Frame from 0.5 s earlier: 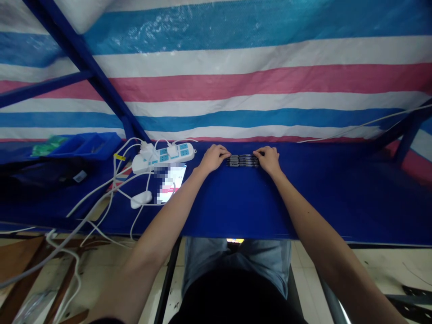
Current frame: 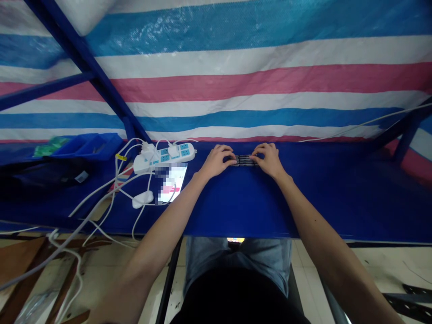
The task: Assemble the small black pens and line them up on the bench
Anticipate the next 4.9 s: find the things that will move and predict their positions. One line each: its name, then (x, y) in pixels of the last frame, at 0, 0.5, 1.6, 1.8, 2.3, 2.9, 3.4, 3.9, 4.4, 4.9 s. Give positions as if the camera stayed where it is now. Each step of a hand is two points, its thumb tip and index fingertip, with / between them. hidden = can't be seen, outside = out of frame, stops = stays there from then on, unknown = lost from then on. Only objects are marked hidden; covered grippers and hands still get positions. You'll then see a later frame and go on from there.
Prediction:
left hand: (236, 161)/(235, 159) (236, 165)/(237, 164) (235, 160)/(235, 159) (234, 160)/(233, 164) (234, 161)/(234, 160) (234, 160)/(235, 159) (235, 160)/(233, 162) (233, 158)/(231, 162) (230, 155)/(228, 160) (238, 165)/(236, 160)
right hand: (249, 154)/(251, 156) (244, 165)/(243, 165) (246, 162)/(241, 160) (246, 160)/(242, 159) (246, 162)/(243, 162) (246, 162)/(243, 161) (245, 162)/(242, 161) (245, 162)/(241, 161) (247, 161)/(244, 160) (244, 163)/(240, 163)

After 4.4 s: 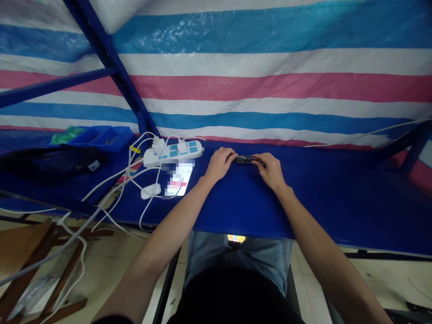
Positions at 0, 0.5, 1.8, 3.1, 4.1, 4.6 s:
left hand: (237, 153)/(235, 159) (244, 164)/(243, 159) (239, 156)/(240, 155) (238, 151)/(241, 152) (242, 173)/(246, 161) (244, 169)/(247, 157)
right hand: (254, 160)/(250, 159) (250, 163)/(246, 162) (275, 144)/(257, 152) (259, 151)/(257, 151) (251, 173)/(247, 164) (254, 170)/(254, 172)

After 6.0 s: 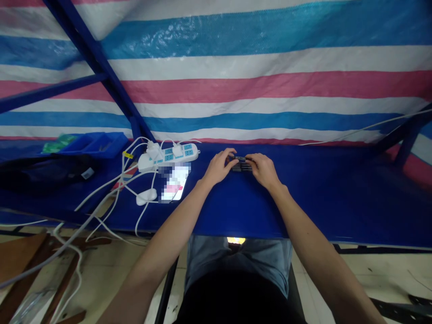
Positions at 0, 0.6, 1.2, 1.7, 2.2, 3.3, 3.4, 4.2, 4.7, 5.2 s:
left hand: (237, 159)/(237, 157) (238, 160)/(238, 161) (236, 156)/(234, 163) (235, 156)/(232, 162) (241, 163)/(241, 159) (237, 158)/(237, 157) (236, 157)/(236, 157) (236, 158)/(237, 159) (228, 157)/(231, 153) (230, 158)/(235, 158)
right hand: (247, 160)/(243, 159) (248, 161)/(243, 160) (249, 161)/(246, 161) (248, 162)/(245, 161) (247, 163)/(244, 163) (253, 152)/(252, 154) (264, 145)/(250, 152) (266, 143)/(254, 155) (251, 154)/(252, 153) (257, 159)/(253, 158)

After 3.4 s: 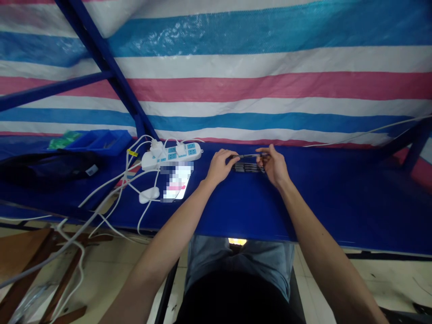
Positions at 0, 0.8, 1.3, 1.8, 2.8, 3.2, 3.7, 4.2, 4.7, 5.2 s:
left hand: (239, 157)/(239, 156) (239, 158)/(239, 158) (231, 156)/(234, 152) (232, 158)/(238, 157) (240, 159)/(242, 160) (239, 158)/(241, 159) (236, 156)/(234, 164) (235, 156)/(231, 167) (240, 160)/(239, 163) (239, 159)/(235, 167)
right hand: (268, 145)/(253, 152) (270, 143)/(257, 155) (254, 154)/(256, 153) (260, 159)/(256, 158) (249, 162)/(250, 164) (249, 162)/(244, 162) stops

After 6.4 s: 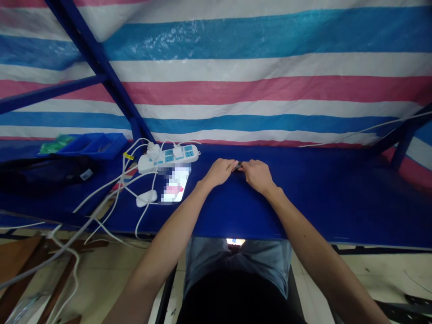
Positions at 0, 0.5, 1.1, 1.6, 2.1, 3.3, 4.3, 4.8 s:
left hand: (238, 162)/(233, 174) (240, 164)/(241, 166) (238, 163)/(237, 171) (240, 164)/(240, 165) (239, 163)/(239, 165) (238, 165)/(240, 164) (238, 165)/(238, 165) (238, 164)/(237, 166)

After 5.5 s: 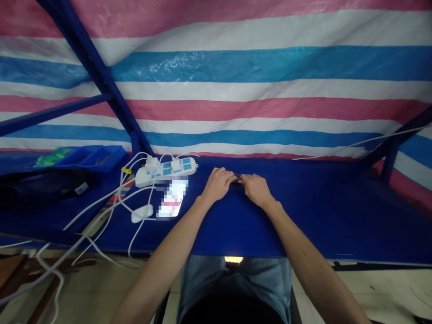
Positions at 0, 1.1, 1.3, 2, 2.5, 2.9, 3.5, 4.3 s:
left hand: (236, 176)/(233, 183) (234, 174)/(232, 180) (235, 175)/(235, 174) (235, 175)/(236, 172) (233, 174)/(233, 176) (233, 173)/(233, 177) (228, 168)/(229, 171) (233, 172)/(234, 176)
right hand: (241, 180)/(241, 184) (242, 178)/(239, 178) (243, 178)/(239, 176) (244, 177)/(240, 175) (243, 177)/(240, 176) (243, 177)/(239, 176) (250, 173)/(246, 172) (244, 177)/(242, 178)

